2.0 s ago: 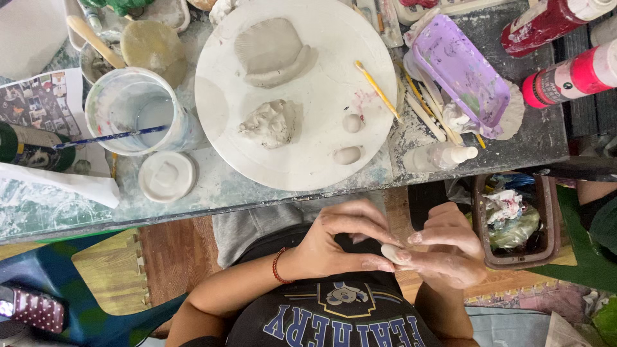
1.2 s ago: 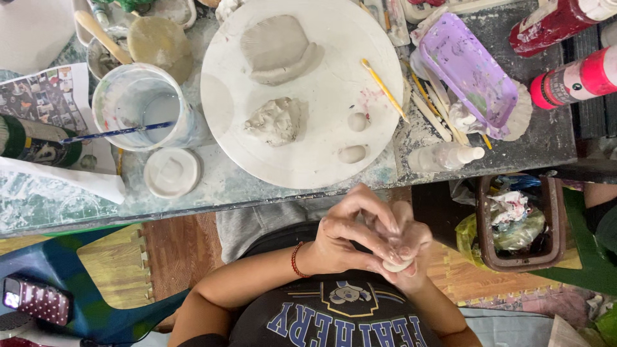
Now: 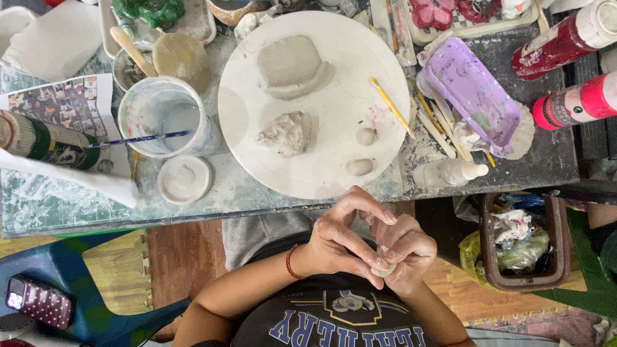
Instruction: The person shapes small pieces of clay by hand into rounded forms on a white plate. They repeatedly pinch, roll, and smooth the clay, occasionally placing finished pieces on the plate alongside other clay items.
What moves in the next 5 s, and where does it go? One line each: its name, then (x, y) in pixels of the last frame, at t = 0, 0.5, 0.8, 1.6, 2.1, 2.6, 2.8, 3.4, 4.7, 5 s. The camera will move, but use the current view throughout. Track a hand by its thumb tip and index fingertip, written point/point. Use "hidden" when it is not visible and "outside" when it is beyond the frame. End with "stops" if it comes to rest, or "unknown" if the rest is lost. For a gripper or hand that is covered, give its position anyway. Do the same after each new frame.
small flattened clay piece: (383, 269) (378, 263) (380, 264) (384, 263) (383, 259) (390, 250) (386, 245) (390, 247) (379, 273) (383, 255)
left hand: (371, 287)/(379, 264) (365, 278)/(374, 259) (363, 287)/(374, 255) (374, 275)/(377, 258) (379, 279)/(383, 247) (382, 258)/(394, 245) (380, 256)/(392, 242) (383, 255)/(396, 248) (369, 288)/(370, 272) (369, 277)/(374, 231)
right hand: (388, 274)/(389, 260) (385, 279)/(387, 254) (384, 280)/(393, 254) (386, 271)/(398, 252) (384, 269)/(397, 255) (383, 261)/(401, 247) (381, 255)/(398, 245) (382, 261)/(394, 253) (375, 272)/(385, 266) (374, 249)/(388, 246)

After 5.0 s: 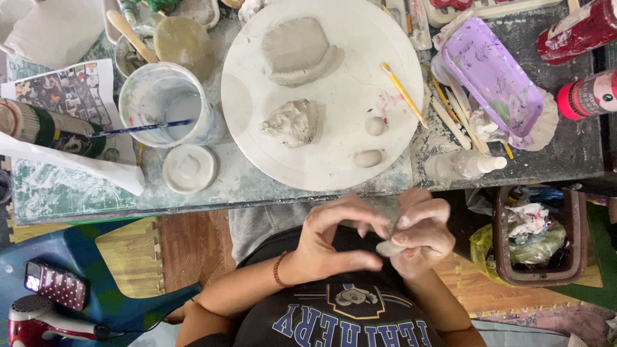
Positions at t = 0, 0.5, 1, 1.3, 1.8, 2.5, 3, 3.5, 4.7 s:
small flattened clay piece: (389, 248) (355, 205) (340, 194) (352, 198) (358, 201) (359, 208) (364, 229) (371, 238) (412, 196)
oval clay ball: (367, 158) (367, 158) (375, 171) (376, 196) (375, 202) (377, 210) (379, 230) (384, 240) (394, 199)
left hand: (374, 270)/(381, 222) (356, 219)/(359, 192) (349, 210)/(341, 185) (357, 214)/(352, 190) (361, 216)/(358, 197) (365, 222)/(364, 196) (371, 254)/(365, 237) (365, 258)/(365, 242) (389, 226)/(395, 191)
right hand: (381, 241)/(396, 238) (398, 181)/(404, 162) (370, 176)/(380, 159) (383, 208)/(384, 185) (380, 213)/(383, 192) (383, 216)/(385, 195) (381, 245)/(384, 215) (382, 255)/(392, 227) (395, 182)/(358, 167)

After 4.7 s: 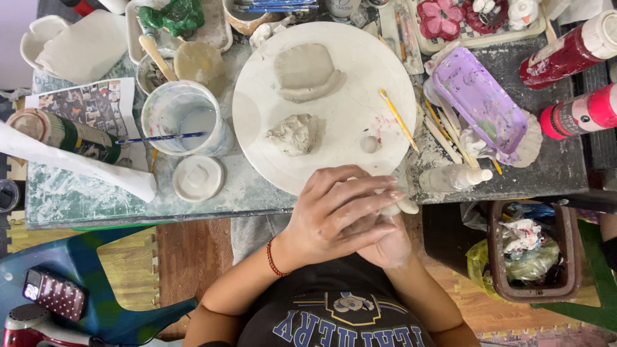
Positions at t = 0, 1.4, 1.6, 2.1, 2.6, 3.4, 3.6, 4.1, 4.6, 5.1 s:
small flattened clay piece: (407, 204) (377, 225) (370, 233) (369, 242) (348, 207) (363, 230) (365, 230) (367, 228) (369, 231) (373, 237)
oval clay ball: (389, 206) (396, 226) (390, 232) (387, 244) (371, 176) (359, 165) stops
left hand: (386, 231)/(389, 196) (380, 242)/(376, 219) (374, 262)/(364, 210) (363, 255)/(367, 232) (337, 211)/(360, 203) (352, 237)/(359, 211) (357, 239)/(360, 214) (358, 235)/(365, 212) (361, 242)/(372, 214) (371, 251)/(364, 228)
right hand: (392, 193)/(356, 179) (401, 242)/(411, 214) (379, 248)/(393, 223) (378, 250)/(398, 234) (375, 188)/(382, 171) (359, 241)/(374, 215) (360, 235)/(376, 217) (363, 237)/(378, 219) (367, 238)/(381, 219) (384, 260)/(391, 221)

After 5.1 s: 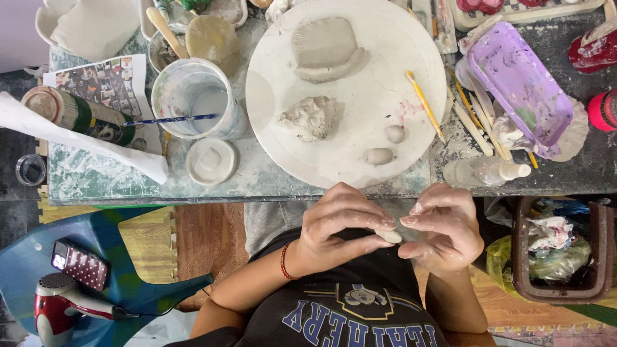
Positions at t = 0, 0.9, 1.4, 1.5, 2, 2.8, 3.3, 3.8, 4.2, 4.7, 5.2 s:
small flattened clay piece: (389, 234) (397, 234) (395, 235) (397, 232) (399, 230) (399, 227) (397, 224) (393, 231) (389, 242) (381, 240) (355, 193)
left hand: (386, 248)/(380, 224) (378, 240)/(387, 228) (390, 246)/(387, 221) (385, 240)/(384, 219) (385, 236)/(389, 217) (384, 234)/(386, 205) (392, 241)/(389, 211) (390, 248)/(393, 219) (379, 259)/(382, 237) (374, 254)/(378, 234) (351, 205)/(352, 184)
right hand: (399, 259)/(409, 218) (405, 249)/(401, 228) (403, 243)/(400, 232) (407, 244)/(405, 233) (395, 245)/(405, 229) (391, 232)/(407, 217) (412, 230)/(410, 201) (406, 238)/(399, 226) (404, 247)/(397, 234) (396, 250)/(391, 233) (383, 181)/(392, 153)

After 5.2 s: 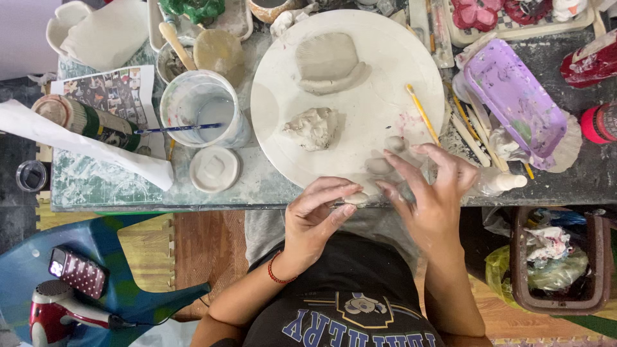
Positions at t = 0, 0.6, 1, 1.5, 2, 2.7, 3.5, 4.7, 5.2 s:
small flattened clay piece: (356, 199) (366, 211) (369, 213) (372, 207) (368, 200) (360, 206) (358, 204) (365, 198) (368, 210)
oval clay ball: (378, 166) (383, 212) (383, 215) (382, 210) (378, 204) (376, 206) (377, 205) (382, 207) (384, 220)
left hand: (351, 211)/(353, 190) (369, 226)/(362, 208) (371, 226)/(366, 210) (374, 224)/(367, 204) (371, 217)/(365, 199) (377, 222)/(367, 197) (375, 224)/(358, 190) (357, 214)/(354, 186) (367, 221)/(363, 200)
right hand: (383, 187)/(391, 160) (378, 219)/(399, 207) (380, 222)/(396, 206) (376, 214)/(392, 201) (375, 205)/(387, 195) (374, 210)/(392, 194) (373, 213)/(392, 194) (373, 214)/(399, 200) (364, 228)/(389, 199)

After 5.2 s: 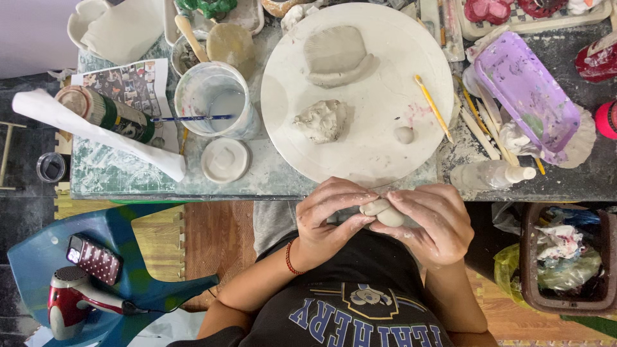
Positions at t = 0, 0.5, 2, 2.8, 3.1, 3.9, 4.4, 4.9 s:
small flattened clay piece: (375, 206) (373, 203) (444, 208) (416, 213) (423, 226) (426, 242) (420, 257) (420, 270)
oval clay ball: (390, 216) (390, 214) (425, 212) (396, 215) (401, 222) (404, 233) (404, 241) (404, 254)
left hand: (373, 217)/(370, 196) (373, 216)/(368, 194) (435, 232)/(437, 187) (396, 239)/(416, 195) (398, 249)/(413, 207) (398, 256)/(417, 210) (396, 264)/(416, 227) (394, 277)/(423, 239)
right hand: (370, 224)/(397, 196) (377, 218)/(393, 194) (436, 205)/(403, 182) (420, 248)/(439, 214) (414, 235)/(428, 220) (477, 268)/(436, 229) (429, 247)/(429, 231) (426, 257)/(421, 239)

